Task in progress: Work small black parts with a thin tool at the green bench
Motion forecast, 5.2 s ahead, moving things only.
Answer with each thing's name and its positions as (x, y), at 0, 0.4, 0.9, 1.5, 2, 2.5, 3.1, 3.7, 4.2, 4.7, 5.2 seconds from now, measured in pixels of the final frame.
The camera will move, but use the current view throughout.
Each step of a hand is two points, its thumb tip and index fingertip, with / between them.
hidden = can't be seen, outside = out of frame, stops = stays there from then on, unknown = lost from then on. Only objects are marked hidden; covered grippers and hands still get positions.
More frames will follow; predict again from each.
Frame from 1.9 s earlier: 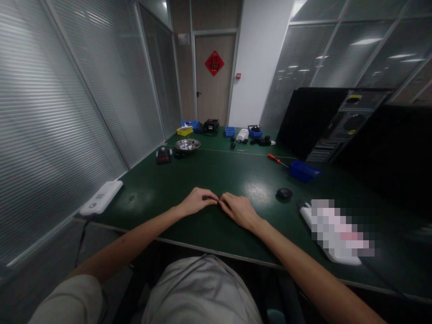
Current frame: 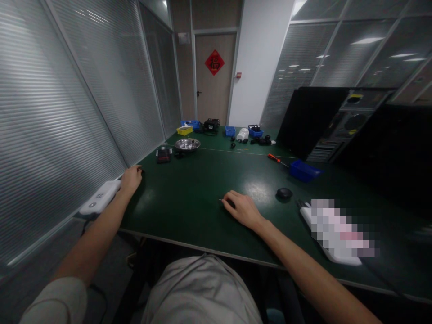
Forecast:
small black part: hidden hidden hidden (139, 172) (205, 195) (214, 198) (215, 199) (214, 199) (213, 198) (213, 197) (186, 180)
left hand: (141, 171)/(142, 168) (141, 171)/(142, 170) (140, 171)/(143, 170) (139, 173)/(139, 171) (206, 196)/(205, 196) (217, 201)/(219, 199) (218, 203)/(220, 202) (219, 200)/(221, 202) (217, 195)/(219, 196) (218, 203)/(221, 198) (186, 183)/(190, 180)

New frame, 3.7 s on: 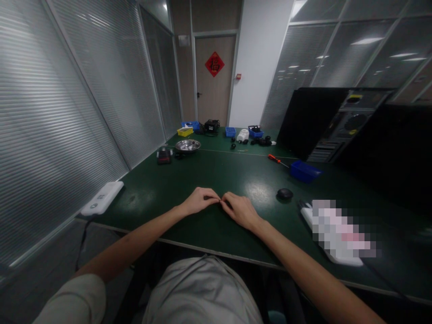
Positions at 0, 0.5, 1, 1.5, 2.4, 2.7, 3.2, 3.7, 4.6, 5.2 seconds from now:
small black part: (215, 200) (214, 199) (214, 198) (186, 181) (138, 172) (138, 171) hidden hidden hidden hidden
small black part: hidden hidden hidden hidden hidden hidden hidden hidden (156, 177) (212, 197)
left hand: (219, 201)/(222, 203) (217, 196)/(219, 197) (218, 203)/(222, 199) (187, 184)/(190, 181) (140, 173)/(141, 170) (139, 173)/(141, 170) (140, 174)/(141, 174) (141, 173)/(142, 172) (158, 177)/(158, 174) (215, 195)/(217, 194)

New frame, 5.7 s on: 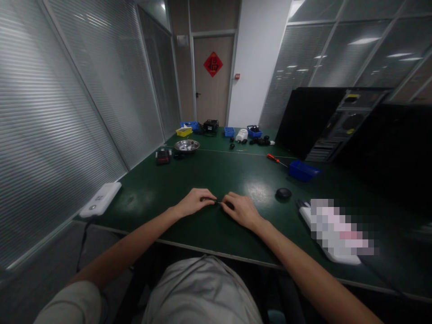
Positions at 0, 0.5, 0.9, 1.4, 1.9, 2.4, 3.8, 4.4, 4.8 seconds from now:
small black part: (213, 200) (213, 202) (213, 200) (212, 198) (210, 199) (208, 195) (142, 173) hidden hidden
left hand: (215, 203)/(218, 201) (216, 204)/(218, 203) (216, 204)/(219, 203) (214, 197)/(216, 197) (215, 203)/(219, 201) (207, 198)/(212, 196) (143, 174)/(146, 173) (144, 175)/(143, 175) (182, 183)/(182, 183)

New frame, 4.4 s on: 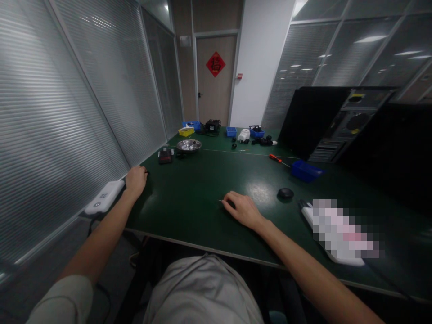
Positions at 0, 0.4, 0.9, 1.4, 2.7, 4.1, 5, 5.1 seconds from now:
small black part: hidden (184, 181) (213, 198) (214, 199) (215, 201) (139, 170) hidden hidden
left hand: (147, 174)/(146, 174) (184, 182)/(184, 183) (216, 202)/(216, 198) (217, 202)/(219, 200) (214, 193)/(215, 195) (142, 173)/(141, 170) stops

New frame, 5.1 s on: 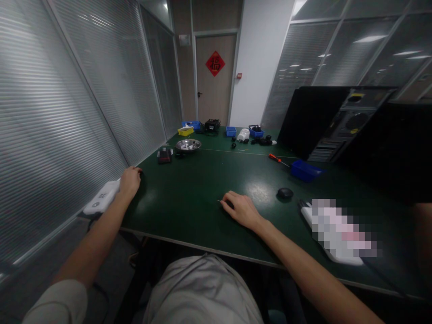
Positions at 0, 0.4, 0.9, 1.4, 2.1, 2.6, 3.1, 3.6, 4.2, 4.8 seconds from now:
small black part: hidden hidden hidden (211, 197) (214, 198) (214, 199) (215, 200) (210, 198) (147, 170) hidden
left hand: (140, 173)/(142, 172) (140, 174)/(143, 172) (140, 174)/(140, 173) (210, 198)/(210, 196) (216, 201)/(218, 199) (218, 204)/(220, 203) (213, 195)/(216, 195) (214, 202)/(218, 200) (151, 173)/(153, 171) (144, 172)/(146, 171)

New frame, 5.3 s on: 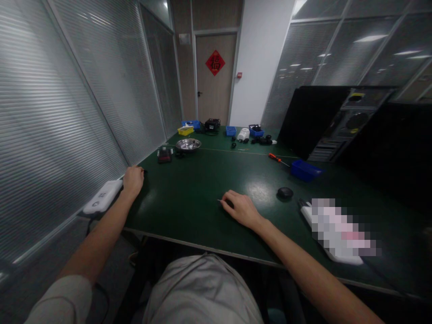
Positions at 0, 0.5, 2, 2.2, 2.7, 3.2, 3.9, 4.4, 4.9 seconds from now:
small black part: hidden (144, 171) (212, 196) (210, 195) (213, 198) (214, 198) (212, 200) (204, 191) (148, 171)
left hand: (143, 172)/(144, 172) (144, 173)/(144, 171) (215, 199)/(220, 196) (215, 199)/(218, 196) (216, 199)/(220, 199) (217, 201)/(220, 200) (216, 206)/(222, 199) (204, 193)/(209, 190) (150, 171)/(151, 169)

